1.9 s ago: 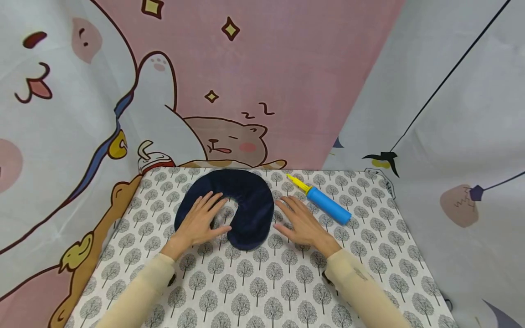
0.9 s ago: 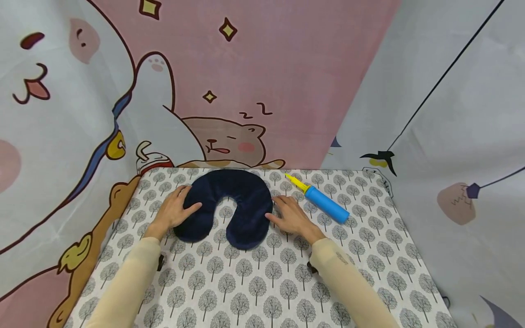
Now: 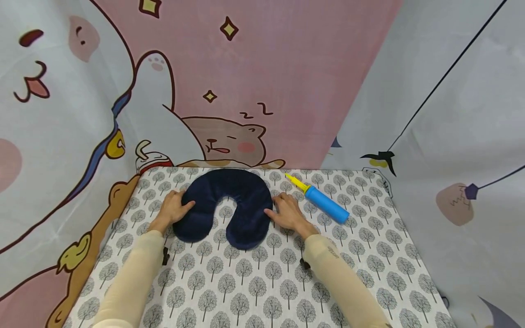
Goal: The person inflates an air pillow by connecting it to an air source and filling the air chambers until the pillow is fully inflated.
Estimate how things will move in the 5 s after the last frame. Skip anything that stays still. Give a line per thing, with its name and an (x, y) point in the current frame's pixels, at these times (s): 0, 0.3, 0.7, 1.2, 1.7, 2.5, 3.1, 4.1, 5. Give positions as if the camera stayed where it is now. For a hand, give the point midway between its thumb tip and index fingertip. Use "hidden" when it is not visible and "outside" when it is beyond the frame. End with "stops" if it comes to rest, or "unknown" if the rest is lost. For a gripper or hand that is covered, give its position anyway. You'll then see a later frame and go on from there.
navy U-shaped inflatable neck pillow: (229, 189) (229, 189) (229, 188) (232, 190) (242, 199) (244, 202) (243, 202) (243, 203) (249, 211)
left hand: (194, 196) (192, 196) (190, 196) (195, 192) (212, 177) (222, 189) (227, 223) (226, 231) (220, 214)
right hand: (274, 204) (275, 206) (276, 205) (280, 212) (277, 240) (284, 220) (284, 202) (283, 206) (283, 232)

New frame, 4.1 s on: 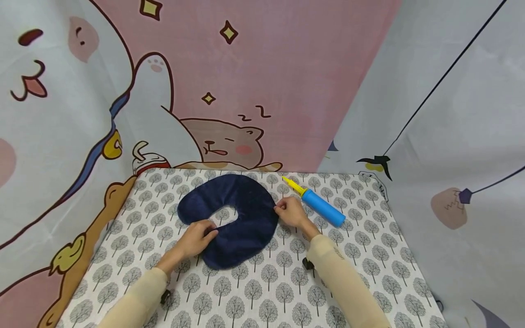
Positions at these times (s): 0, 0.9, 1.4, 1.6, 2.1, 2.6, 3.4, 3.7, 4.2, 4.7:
navy U-shaped inflatable neck pillow: (240, 205) (247, 213) stops
left hand: (222, 233) (216, 216) (226, 215) (243, 224) (267, 246) (266, 252) (263, 245) stops
right hand: (280, 209) (280, 235) (284, 233) (286, 233) (288, 237) (283, 247) (276, 246) (272, 243) (271, 240) (274, 239)

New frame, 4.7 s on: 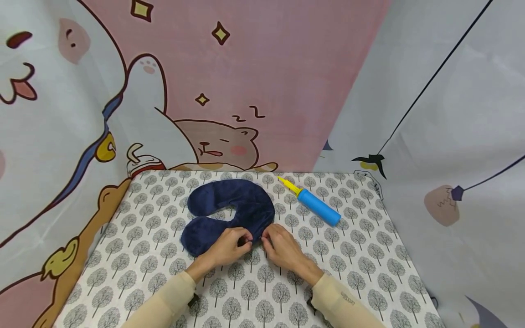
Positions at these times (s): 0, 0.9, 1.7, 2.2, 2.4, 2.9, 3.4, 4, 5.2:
navy U-shaped inflatable neck pillow: (243, 215) (243, 221) (243, 217) (243, 218) (243, 217) (242, 220) (244, 227) (244, 226) (240, 229)
left hand: (257, 243) (250, 260) (269, 240) (273, 239) (274, 240) (272, 243) (266, 257) (270, 250) (280, 234)
right hand: (270, 240) (285, 228) (284, 228) (283, 230) (283, 230) (284, 228) (289, 222) stops

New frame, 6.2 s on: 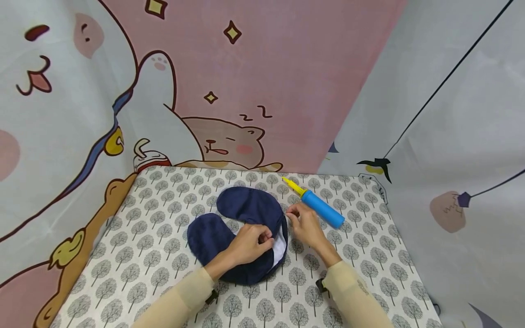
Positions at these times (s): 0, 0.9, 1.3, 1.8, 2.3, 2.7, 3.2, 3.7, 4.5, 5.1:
left hand: (277, 242) (267, 231) (262, 220) (262, 223) (262, 223) (262, 224) (262, 224) (261, 224) (263, 224) (276, 236)
right hand: (293, 214) (295, 212) (295, 209) (297, 214) (288, 229) (279, 240) (275, 244) (274, 242) (278, 240) (279, 237)

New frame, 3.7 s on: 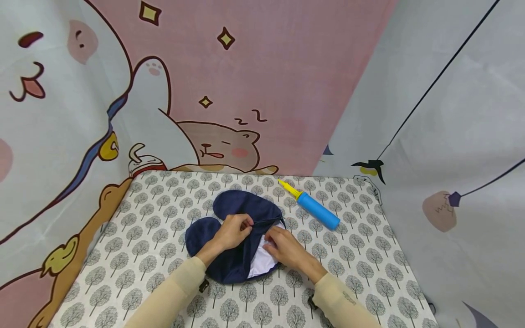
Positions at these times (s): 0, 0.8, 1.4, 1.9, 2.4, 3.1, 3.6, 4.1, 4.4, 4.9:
left hand: (257, 227) (259, 227) (272, 239) (273, 241) (272, 243) (273, 241) stops
right hand: (270, 244) (274, 242) (275, 239) (276, 240) (274, 240) (276, 238) stops

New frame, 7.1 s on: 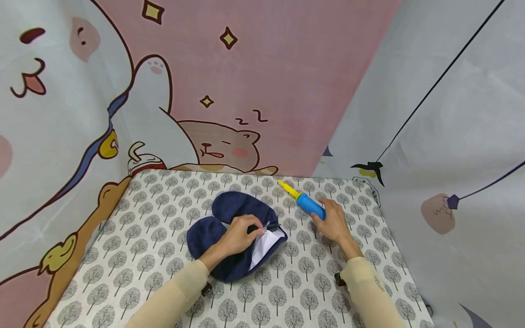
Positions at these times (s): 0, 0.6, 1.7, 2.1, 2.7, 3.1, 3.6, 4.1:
blue and yellow hand pump: (312, 207) (312, 207) (312, 207) (316, 208) (320, 217) (320, 228) stops
right hand: (323, 206) (321, 208) (320, 206) (324, 208) (332, 220) (330, 231) stops

